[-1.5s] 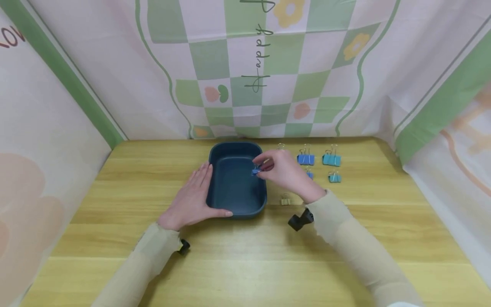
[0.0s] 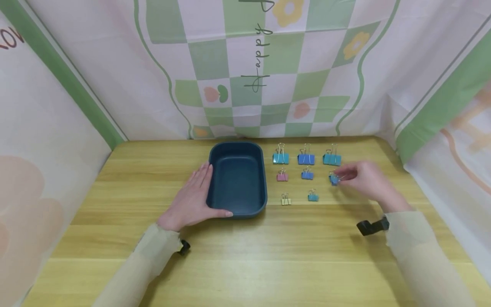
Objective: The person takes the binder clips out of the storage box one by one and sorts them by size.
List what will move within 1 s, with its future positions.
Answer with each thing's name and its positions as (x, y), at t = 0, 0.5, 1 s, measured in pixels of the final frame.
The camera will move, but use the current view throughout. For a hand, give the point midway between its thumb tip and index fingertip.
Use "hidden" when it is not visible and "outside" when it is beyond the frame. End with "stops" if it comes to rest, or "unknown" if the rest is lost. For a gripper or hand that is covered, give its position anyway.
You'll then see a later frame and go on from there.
small blue binder clip: (335, 181) (339, 194) (339, 195)
right hand: (346, 179) (348, 191) (362, 175)

